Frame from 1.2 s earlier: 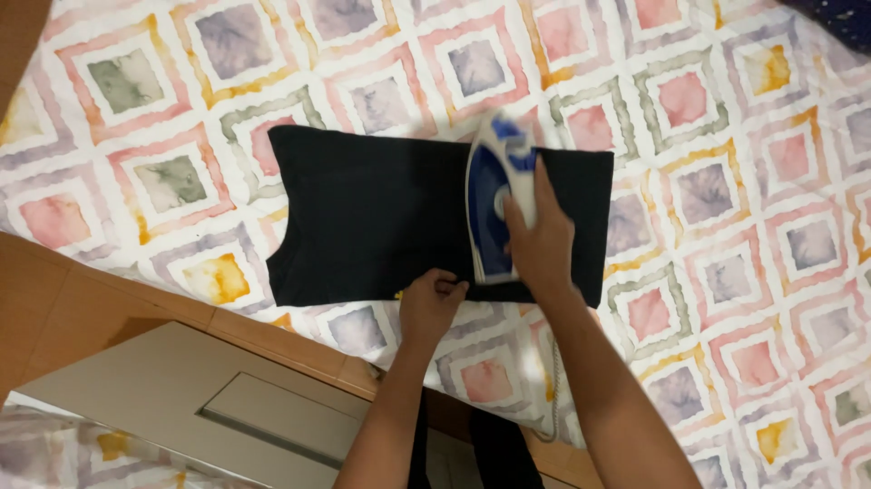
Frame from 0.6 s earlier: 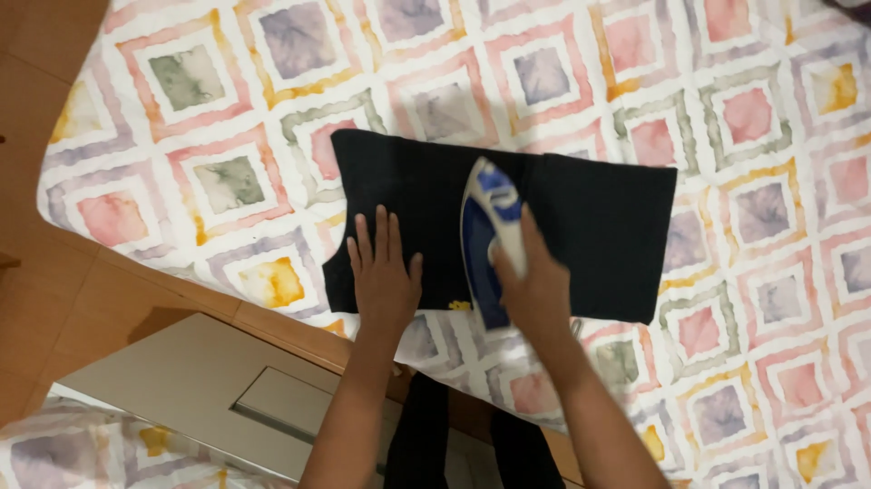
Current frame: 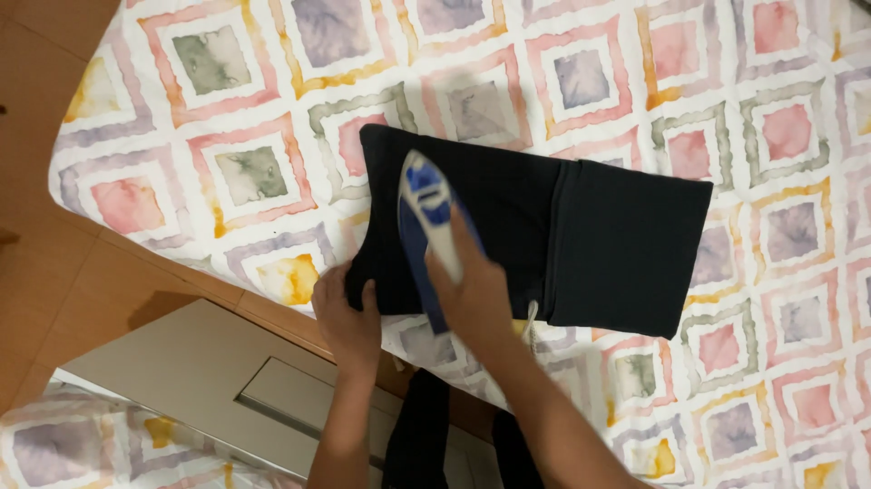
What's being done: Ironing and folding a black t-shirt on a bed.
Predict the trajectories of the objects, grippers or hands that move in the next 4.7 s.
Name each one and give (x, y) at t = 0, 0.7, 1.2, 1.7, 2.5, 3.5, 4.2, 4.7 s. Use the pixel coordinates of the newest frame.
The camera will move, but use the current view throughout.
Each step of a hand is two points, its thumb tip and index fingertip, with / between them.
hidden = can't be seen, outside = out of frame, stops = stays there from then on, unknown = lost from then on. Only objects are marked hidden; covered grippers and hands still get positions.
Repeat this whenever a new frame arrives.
black t-shirt: (528, 234) (542, 231) (562, 234) (561, 238) (452, 255) (420, 260) (426, 253) (485, 215)
blue and white steam iron: (433, 238) (536, 372) outside outside (790, 382) stops
left hand: (367, 281)/(348, 260) (402, 281)/(388, 264) (702, 322)/(679, 269) (665, 304)/(692, 263) (390, 340)/(405, 283) (355, 192)/(339, 185) (355, 275)/(313, 253) (340, 170)/(431, 159)
right hand: (430, 252)/(457, 203) (541, 387)/(556, 331) (868, 375)/outside (768, 320)/(806, 294) (402, 217)/(405, 186) (483, 164)/(509, 180) (485, 279)/(506, 263) (494, 325)/(499, 270)

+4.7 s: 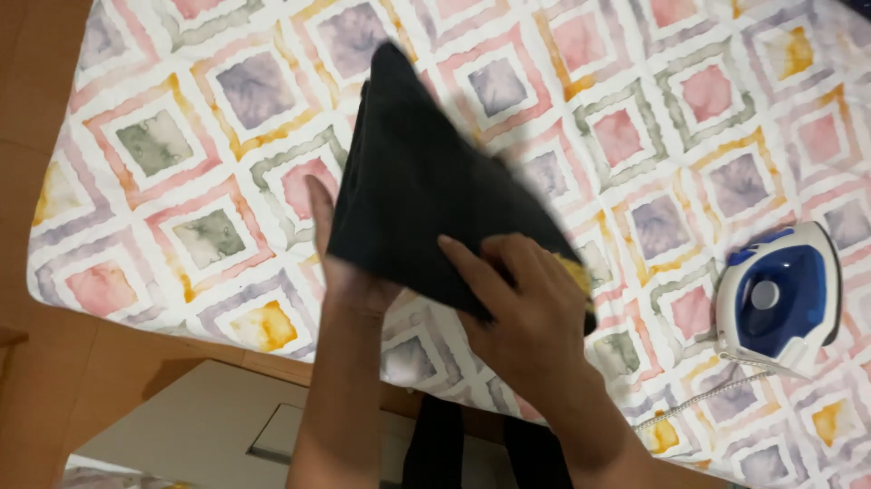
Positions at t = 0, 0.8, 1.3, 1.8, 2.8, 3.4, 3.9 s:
black t-shirt: (442, 197) (493, 231) (480, 213) stops
blue and white steam iron: (778, 296) (778, 296) (800, 286) (645, 304) (446, 276) (407, 286) (490, 306)
left hand: (307, 182)/(390, 159) (436, 278)/(413, 253) (635, 315)/(636, 274) (510, 282)/(497, 203) (410, 290)/(400, 285) (380, 286)/(400, 281) (410, 283)/(393, 283)
right hand: (463, 292)/(450, 236) (583, 295)/(586, 282) (720, 285)/(765, 270) (637, 308)/(617, 299) (456, 276)/(461, 259) (407, 290)/(418, 276) (484, 335)/(494, 309)

